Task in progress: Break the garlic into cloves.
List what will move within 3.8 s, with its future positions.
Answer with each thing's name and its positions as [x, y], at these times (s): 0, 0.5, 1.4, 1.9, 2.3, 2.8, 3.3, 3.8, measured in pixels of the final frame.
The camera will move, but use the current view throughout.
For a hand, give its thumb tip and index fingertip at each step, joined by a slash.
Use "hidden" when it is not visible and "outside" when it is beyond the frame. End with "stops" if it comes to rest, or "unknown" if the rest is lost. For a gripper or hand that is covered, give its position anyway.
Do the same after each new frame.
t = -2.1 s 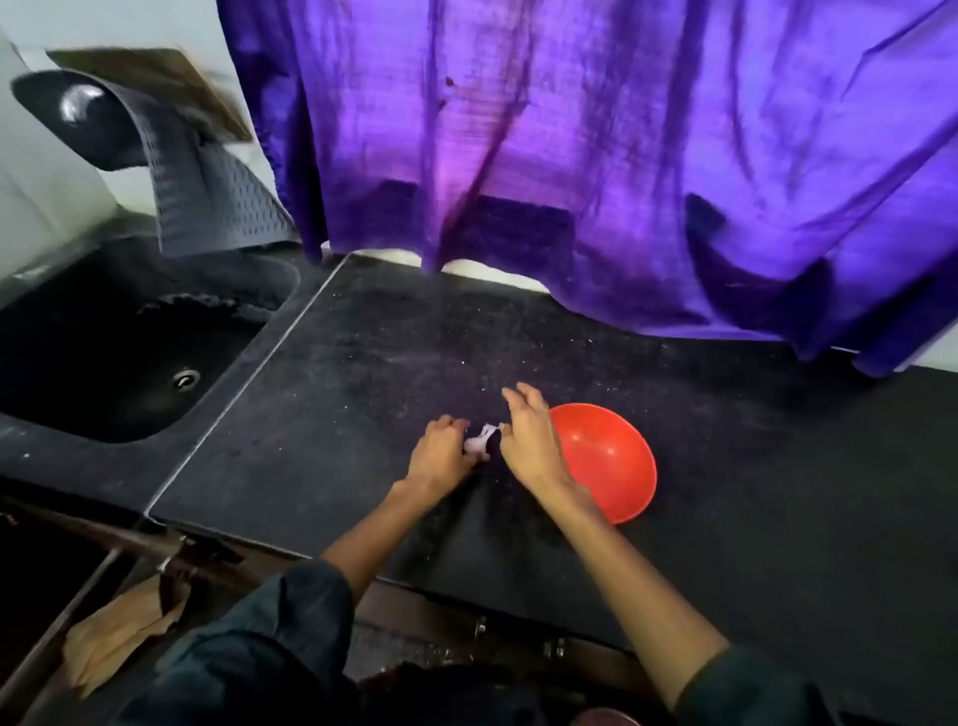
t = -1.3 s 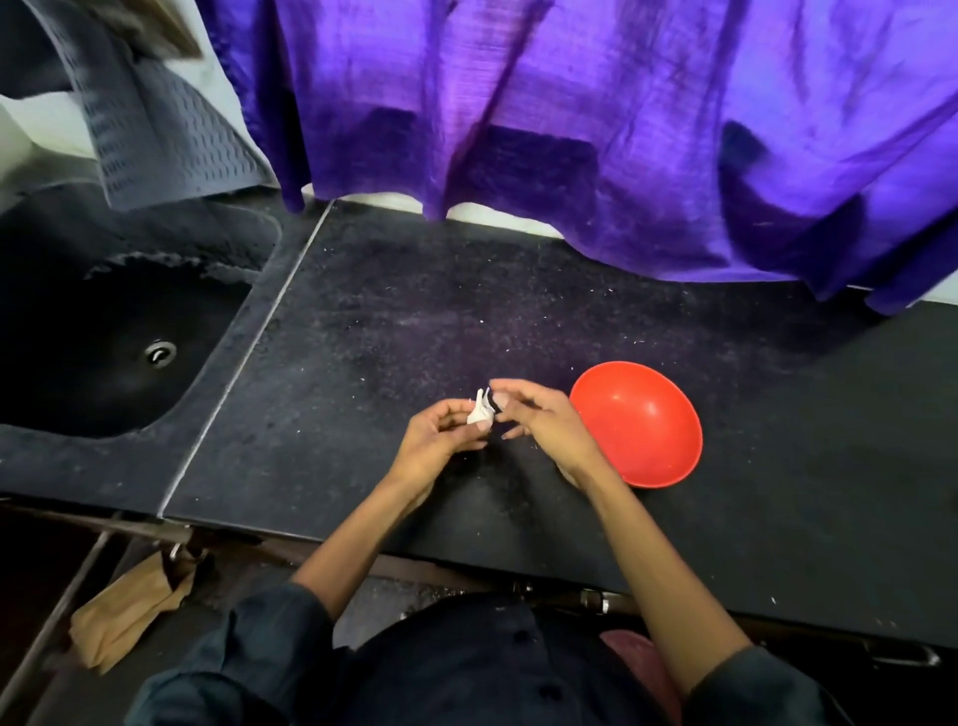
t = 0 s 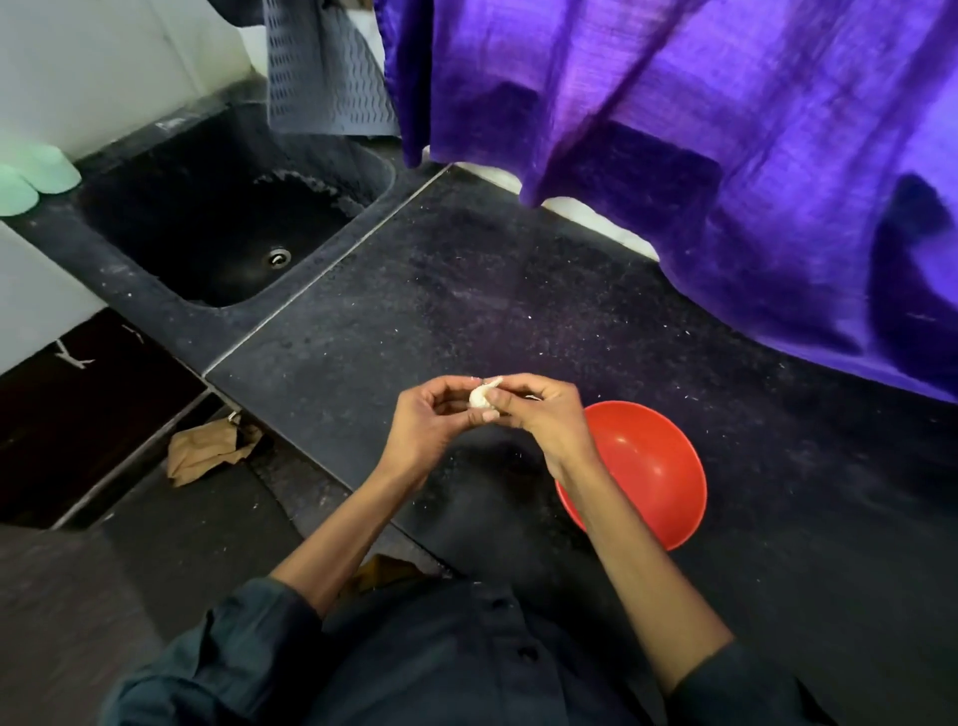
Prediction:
white garlic bulb: [482, 397] [476, 386] [464, 375] [468, 375] [477, 381] [474, 377] [474, 368] [473, 379]
left hand: [491, 416]/[484, 386] [473, 397]/[485, 374] [463, 375]/[477, 361] [482, 384]/[490, 370] [489, 400]/[491, 373] [482, 399]/[476, 372] [469, 384]/[479, 359] [473, 395]/[481, 365]
right hand: [487, 396]/[486, 384] [486, 372]/[479, 376] [503, 380]/[501, 359] [480, 367]/[479, 355] [486, 368]/[483, 366] [485, 377]/[481, 370] [500, 373]/[494, 364] [481, 368]/[476, 361]

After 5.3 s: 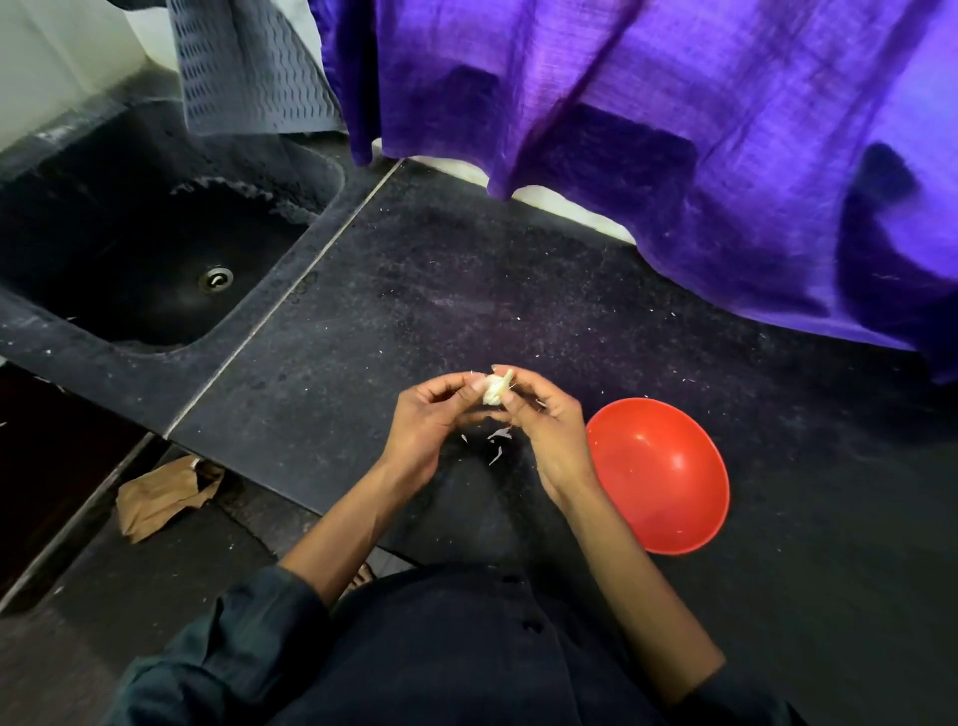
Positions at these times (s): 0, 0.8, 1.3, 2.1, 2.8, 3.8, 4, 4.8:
left hand: [481, 388]/[489, 381] [477, 383]/[485, 382] [480, 389]/[484, 383] [475, 390]/[472, 397] [472, 392]/[478, 391] [489, 404]/[483, 397] [477, 397]/[482, 392] [461, 387]/[471, 379]
right hand: [502, 395]/[495, 370] [504, 392]/[499, 378] [508, 392]/[505, 382] [500, 403]/[503, 375] [499, 405]/[498, 378] [481, 422]/[487, 387] [484, 421]/[491, 382] [488, 411]/[494, 378]

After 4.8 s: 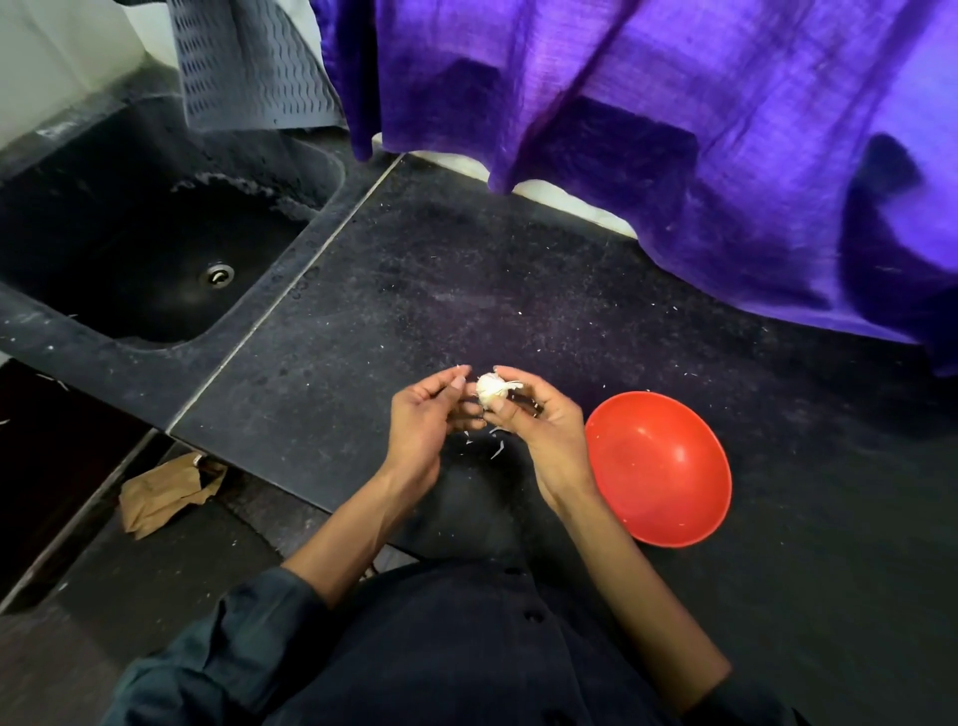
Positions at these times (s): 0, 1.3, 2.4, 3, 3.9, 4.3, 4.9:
left hand: [462, 380]/[473, 372] [472, 388]/[436, 374] [495, 403]/[481, 360] [465, 398]/[472, 398] [481, 381]/[482, 375] [478, 380]/[478, 381] [466, 374]/[474, 377]
right hand: [490, 404]/[495, 371] [492, 409]/[500, 385] [514, 392]/[495, 388] [506, 390]/[491, 394] [500, 399]/[493, 384] [483, 410]/[498, 395] [497, 399]/[491, 391]

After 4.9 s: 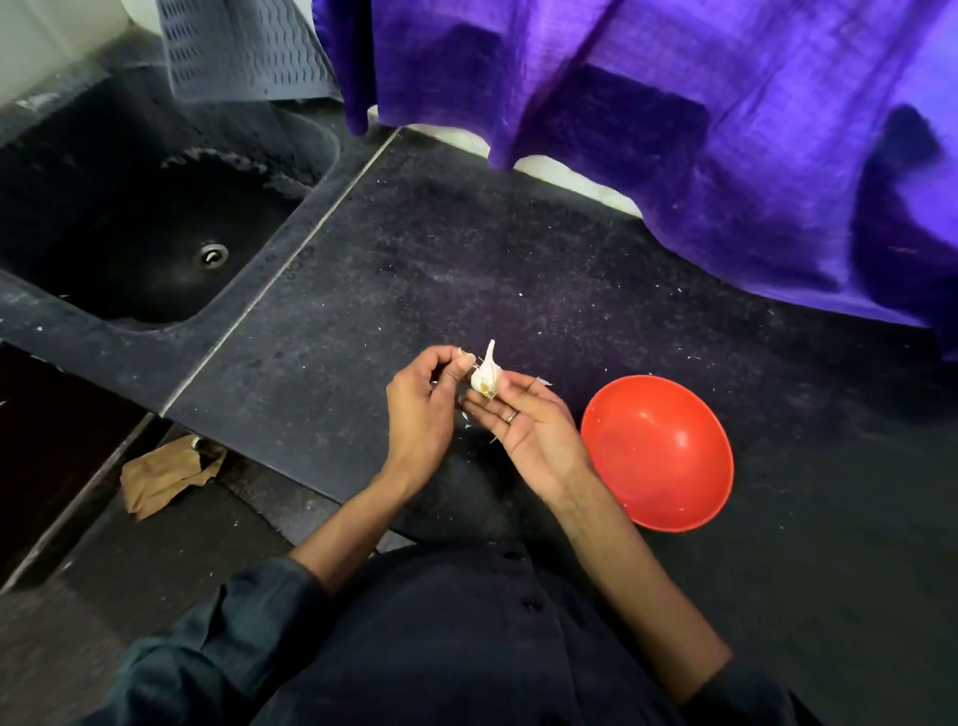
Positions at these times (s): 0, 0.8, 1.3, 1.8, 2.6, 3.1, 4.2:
white garlic bulb: [486, 377] [516, 378] [524, 390] [494, 392] [475, 398] [473, 395] [470, 407]
left hand: [465, 357]/[473, 360] [460, 363]/[461, 368] [470, 395]/[469, 386] [502, 412]/[504, 375] [486, 417]/[489, 396] [488, 415]/[488, 390] [480, 424]/[468, 409]
right hand: [497, 383]/[490, 375] [523, 382]/[516, 361] [518, 396]/[515, 375] [514, 392]/[502, 381] [493, 400]/[483, 382] [497, 400]/[480, 393] [488, 421]/[476, 409]

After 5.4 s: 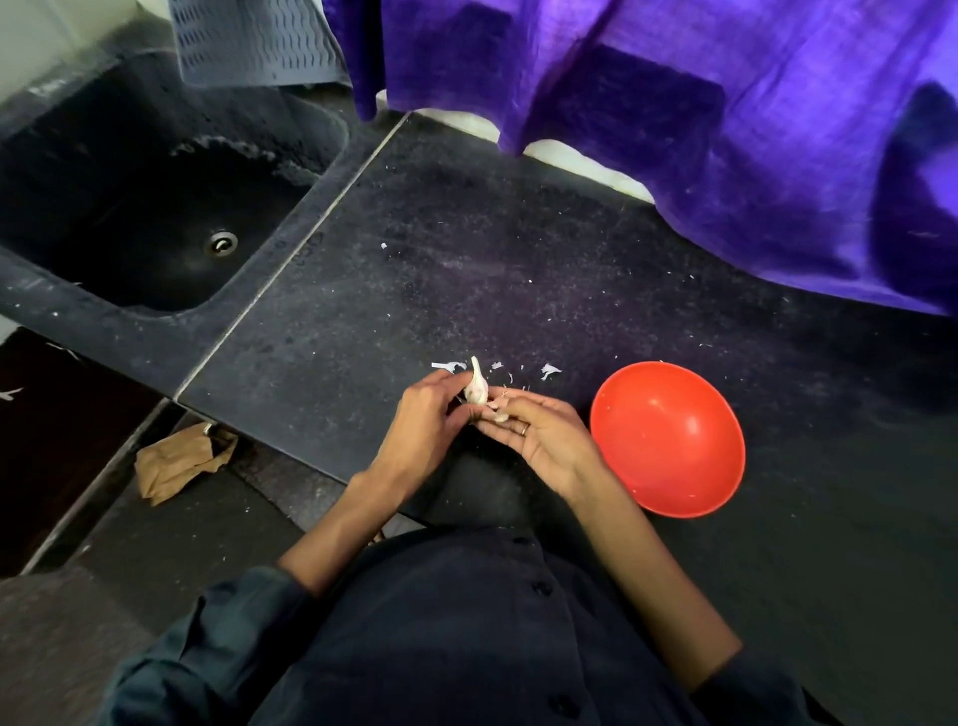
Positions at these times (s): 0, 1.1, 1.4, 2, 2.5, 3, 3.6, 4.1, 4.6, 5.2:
white garlic bulb: [476, 389] [456, 392] [461, 396] [472, 396] [479, 399] [479, 393] [475, 390] [476, 397] [475, 394] [479, 402]
left hand: [478, 407]/[477, 401] [479, 410]/[463, 390] [484, 415]/[466, 390] [488, 415]/[478, 398] [481, 417]/[489, 384] [477, 410]/[484, 372] [481, 409]/[489, 378] [483, 413]/[488, 386] [481, 412]/[482, 387] [482, 419]/[485, 378]
right hand: [495, 410]/[483, 397] [529, 419]/[516, 393] [535, 422]/[506, 396] [484, 414]/[478, 395] [491, 406]/[477, 393] [494, 399]/[484, 388] [519, 394]/[506, 385] [515, 406]/[505, 398] [513, 392]/[505, 379] [491, 398]/[477, 389]

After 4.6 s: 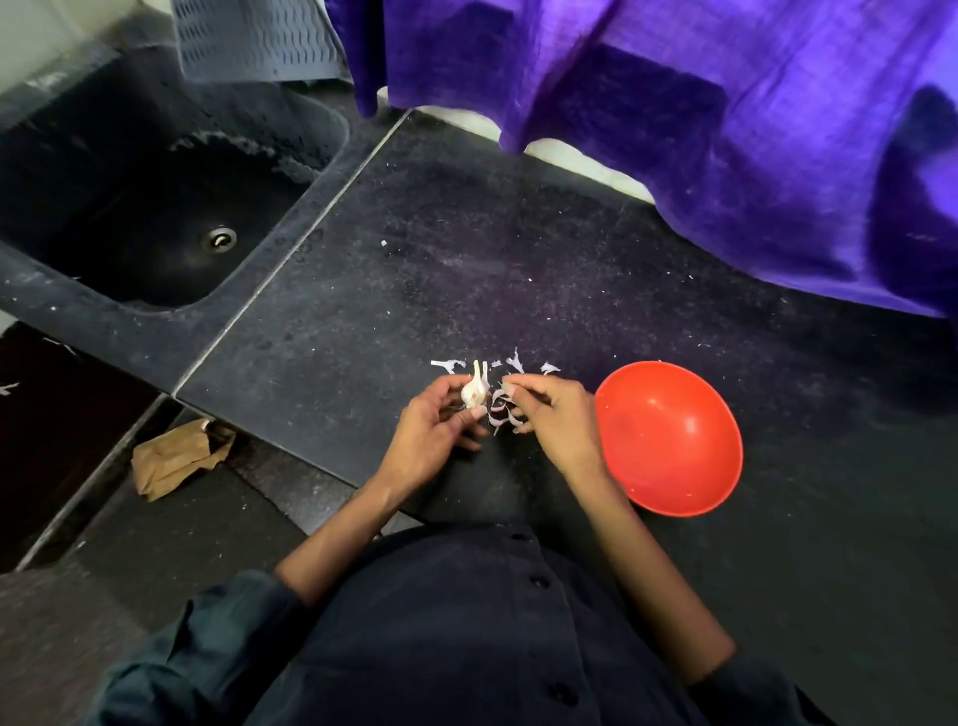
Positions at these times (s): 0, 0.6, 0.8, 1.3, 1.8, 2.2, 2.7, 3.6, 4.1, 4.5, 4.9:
left hand: [480, 410]/[481, 385] [481, 416]/[484, 376] [477, 414]/[478, 374] [483, 413]/[490, 377] [482, 406]/[494, 371] [468, 408]/[478, 371] [464, 400]/[478, 365] [473, 400]/[477, 371] [481, 404]/[479, 372] [480, 404]/[483, 370] [467, 395]/[472, 372]
right hand: [512, 390]/[504, 377] [490, 396]/[476, 387] [489, 395]/[481, 384] [486, 394]/[481, 387] [492, 386]/[482, 381] [490, 384]/[478, 381] [490, 378]/[481, 376] [504, 386]/[487, 384] [491, 391]/[479, 385] [493, 391]/[485, 384] [517, 395]/[503, 390]

